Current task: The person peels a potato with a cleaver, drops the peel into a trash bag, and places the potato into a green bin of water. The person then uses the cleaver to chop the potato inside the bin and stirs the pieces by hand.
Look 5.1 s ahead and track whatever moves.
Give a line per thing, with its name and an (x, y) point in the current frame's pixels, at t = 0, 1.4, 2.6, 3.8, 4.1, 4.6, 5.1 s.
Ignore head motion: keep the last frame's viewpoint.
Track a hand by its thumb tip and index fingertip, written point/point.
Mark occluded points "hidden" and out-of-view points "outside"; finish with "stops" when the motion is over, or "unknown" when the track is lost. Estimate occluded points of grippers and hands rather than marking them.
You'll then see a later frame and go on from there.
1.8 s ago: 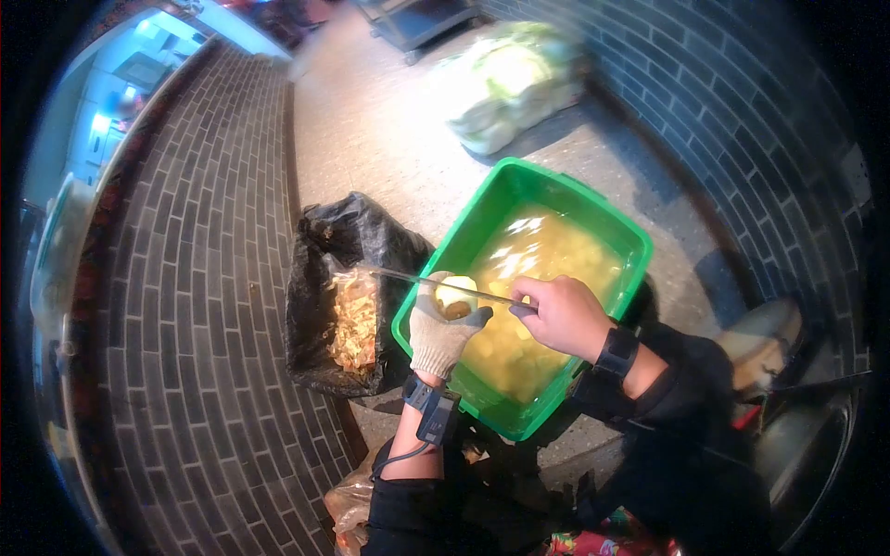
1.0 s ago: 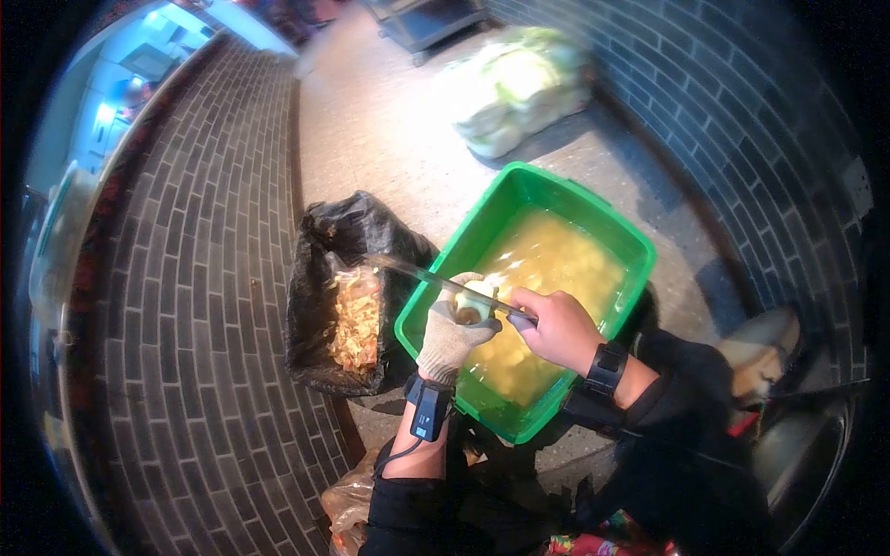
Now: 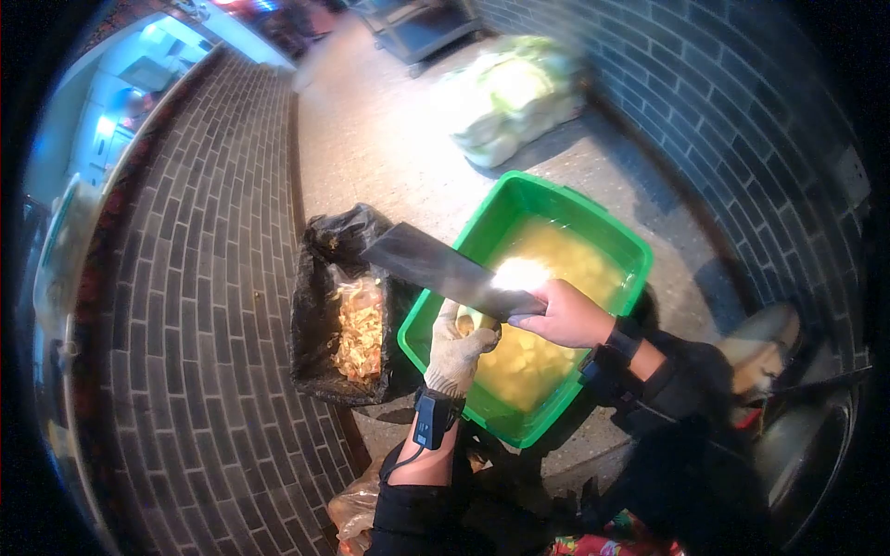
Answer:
steel cleaver with wooden handle: (453, 274) (469, 262) (459, 292) (495, 245) (477, 276) (465, 296) (478, 274)
peeled potato with a brown spot: (477, 321) (464, 301) (477, 330) (478, 322) (476, 319) (473, 328) (485, 344)
left hand: (493, 333)/(476, 286) (468, 323)/(457, 277) (472, 310)/(474, 293) (465, 302)/(481, 292) (460, 298)/(470, 280) (464, 307)/(482, 287) (473, 313)/(495, 307)
right hand: (513, 320)/(501, 301) (523, 309)/(518, 293) (508, 329)/(513, 319) (529, 304)/(528, 289) (524, 309)/(530, 303) (520, 317)/(526, 314) (533, 316)/(522, 298)

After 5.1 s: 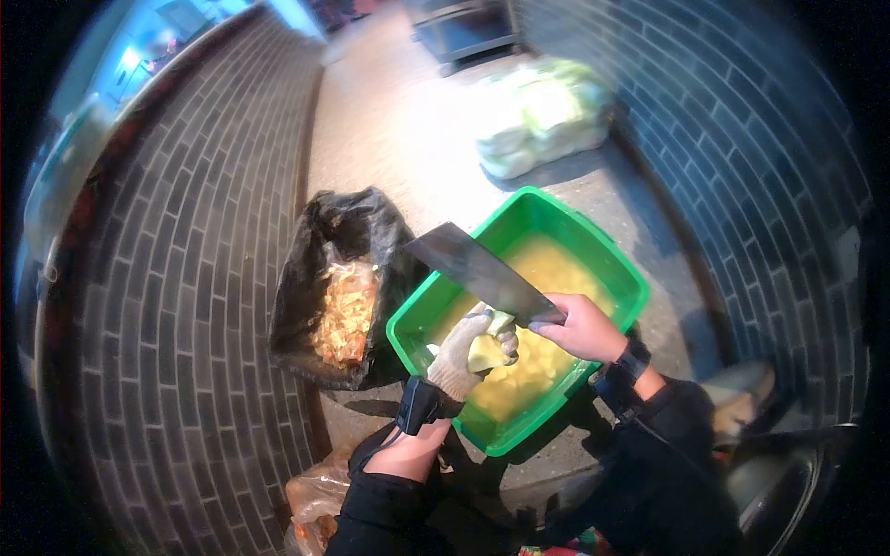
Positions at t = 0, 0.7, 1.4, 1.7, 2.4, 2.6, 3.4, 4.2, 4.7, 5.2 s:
steel cleaver with wooden handle: (489, 278) (517, 323) (580, 236) (570, 242) (539, 249) (526, 250) (457, 244) (449, 275) (456, 268) (459, 273)
peeled potato with a brown spot: (489, 346) (507, 388) (510, 347) (513, 317) (494, 287) (484, 293) (407, 290) (443, 284) (439, 294) (445, 304)
left hand: (484, 314)/(505, 312) (517, 364)/(535, 367) (509, 316)/(530, 329) (504, 284)/(518, 299) (488, 278)/(505, 282) (476, 287)/(489, 280) (378, 274)/(411, 271) (424, 273)/(432, 263) (423, 276)/(440, 272) (438, 287)/(448, 279)
right hand: (536, 328)/(527, 309) (552, 369)/(553, 370) (588, 290)/(585, 281) (579, 300)/(577, 290) (555, 310)/(552, 304) (538, 312)/(547, 310) (474, 306)/(478, 301) (499, 315)/(505, 314) stops

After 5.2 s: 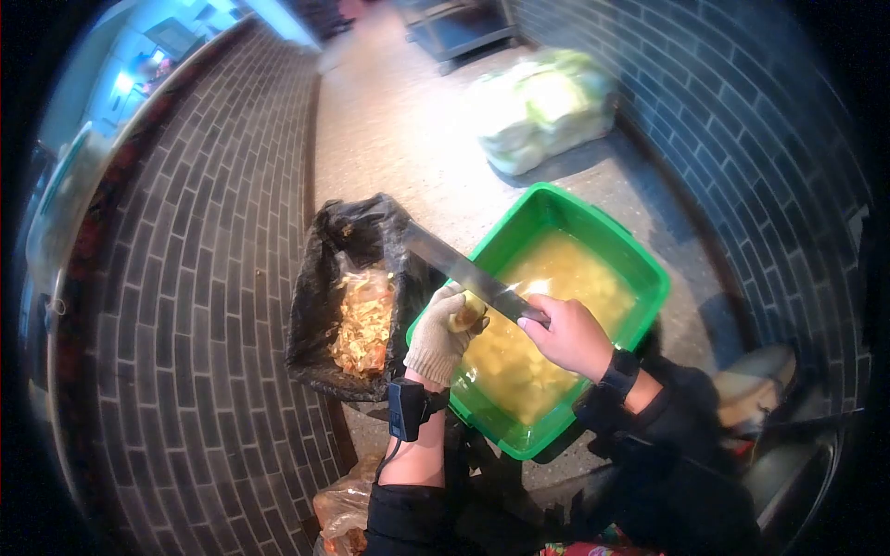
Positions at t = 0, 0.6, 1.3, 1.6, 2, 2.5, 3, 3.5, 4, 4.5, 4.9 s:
steel cleaver with wooden handle: (480, 281) (471, 295) (475, 289) (473, 276) (493, 264) (541, 232) (562, 219) (538, 234) (519, 240) (508, 255) (515, 256)
peeled potato with a brown spot: (467, 313) (465, 305) (488, 310) (488, 317) (493, 330) (507, 324) (515, 325) (506, 292) (473, 302) (468, 304) (494, 304)
left hand: (459, 296)/(469, 287) (465, 303)/(475, 289) (460, 301)/(486, 278) (461, 286)/(485, 280) (491, 312)/(502, 277) (520, 326)/(516, 316) (516, 290)/(520, 305) (485, 278)/(500, 270) (457, 280)/(472, 278) (447, 283)/(475, 286) (479, 284)/(484, 287)
right hand: (524, 322)/(529, 319) (523, 335)/(527, 330) (526, 331)/(516, 317) (522, 327)/(520, 313) (532, 324)/(529, 314) (561, 289)/(560, 288) (580, 280)/(573, 276) (563, 292)/(563, 275) (548, 298)/(545, 291) (537, 307)/(535, 296) (545, 312)/(544, 296)

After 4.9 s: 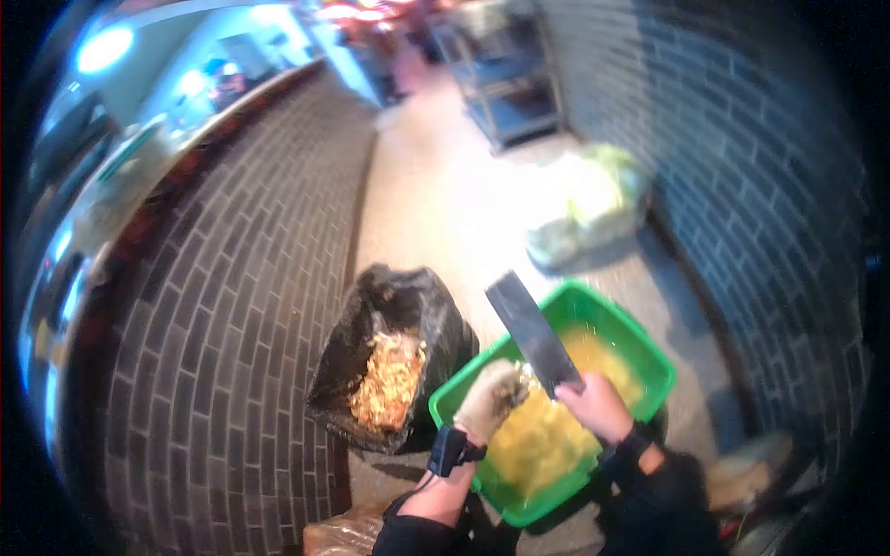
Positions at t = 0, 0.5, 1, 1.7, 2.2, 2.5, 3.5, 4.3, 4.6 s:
steel cleaver with wooden handle: (541, 345) (546, 340) (535, 337) (550, 322) (563, 320) (543, 321) (556, 326) (534, 333) (551, 333)
peeled potato with a brown spot: (517, 384) (485, 373) (480, 361) (492, 367) (516, 393) (519, 391) (513, 385) (524, 379) (513, 382)
left hand: (508, 365)/(511, 368) (471, 354)/(477, 350) (456, 349)/(479, 346) (474, 353)/(496, 350) (482, 360)/(525, 375) (493, 362)/(527, 377) (486, 361)/(517, 368) (510, 370)/(518, 366) (498, 374)/(500, 360)
right hand: (560, 394)/(561, 381) (556, 393)/(558, 391) (541, 389)/(551, 379) (545, 384)/(544, 381) (543, 394)/(545, 394) (536, 395)/(539, 388) (534, 387)/(535, 398) (532, 394)/(535, 384) (526, 389)/(527, 399)

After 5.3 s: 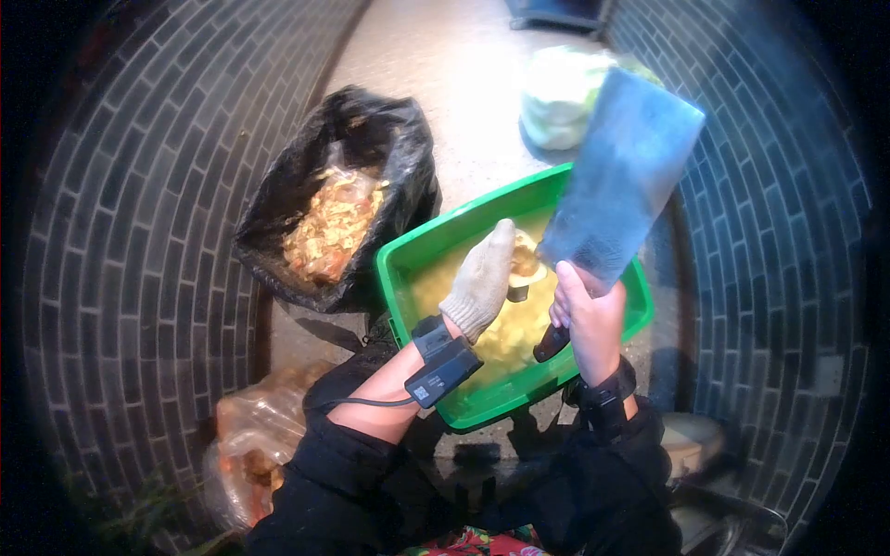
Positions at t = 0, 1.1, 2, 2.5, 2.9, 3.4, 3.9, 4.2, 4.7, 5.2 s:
steel cleaver with wooden handle: (615, 195) (590, 205) (589, 205) (605, 200) (600, 196) (603, 193) (603, 195) (585, 190) (592, 202) (570, 191)
peeled potato with a brown spot: (524, 260) (523, 267) (520, 269) (526, 255) (518, 257) (518, 261) (521, 264) (525, 276) (527, 275) (507, 280)
left hand: (506, 226)/(533, 251) (517, 253)/(528, 234) (515, 221)/(539, 248) (514, 232)/(534, 232) (510, 234)/(527, 235) (514, 230)/(528, 241) (521, 235)/(530, 254) (520, 236)/(530, 273) (516, 241)/(528, 252) (496, 214)/(516, 260)
right hand: (561, 265)/(558, 275) (550, 266)/(552, 278) (550, 271)/(555, 285) (552, 261)/(551, 275) (542, 263)/(538, 272) (547, 261)/(544, 275) (549, 265)/(549, 281) (550, 265)/(549, 274) (550, 262)/(549, 274) (540, 277)/(543, 283)

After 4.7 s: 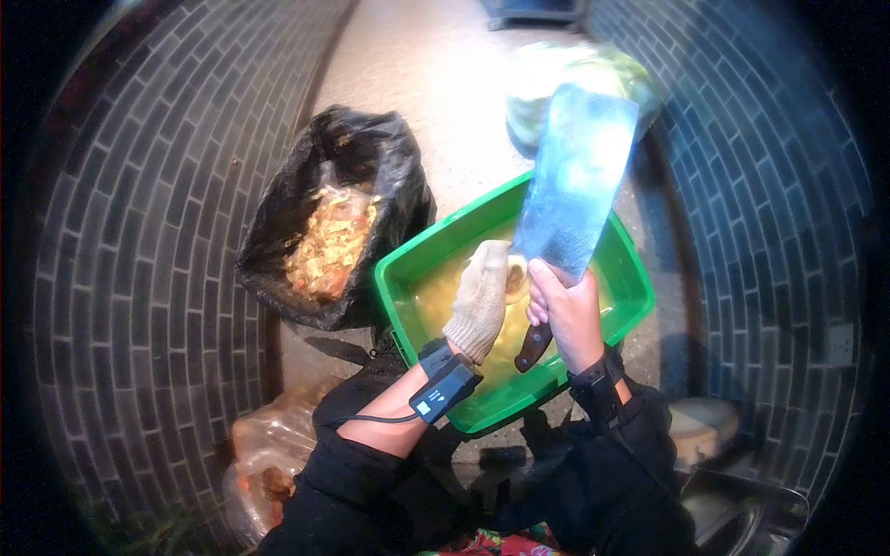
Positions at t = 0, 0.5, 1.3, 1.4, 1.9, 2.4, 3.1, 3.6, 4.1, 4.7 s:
steel cleaver with wooden handle: (572, 199) (547, 191) (575, 201) (573, 200) (585, 198) (580, 202) (563, 217) (545, 228) (544, 216) (547, 211)
peeled potato with a brown spot: (515, 278) (494, 285) (496, 256) (499, 255) (501, 262) (503, 275) (488, 262) (488, 288) (377, 236) (442, 223)
left hand: (499, 245)/(514, 254) (476, 221)/(502, 265) (478, 225)/(497, 239) (482, 228)/(497, 235) (493, 236)/(500, 239) (487, 246)/(496, 247) (499, 246)/(496, 245) (498, 255)/(498, 266) (340, 207)/(376, 204) (427, 214)/(440, 207)
right hand: (535, 264)/(535, 275) (525, 279)/(529, 284) (545, 269)/(548, 279) (544, 269)/(546, 278) (551, 259)/(552, 269) (544, 258)/(546, 271) (531, 266)/(531, 267) (529, 273)/(539, 286) (527, 276)/(531, 278) (526, 280)/(530, 282)

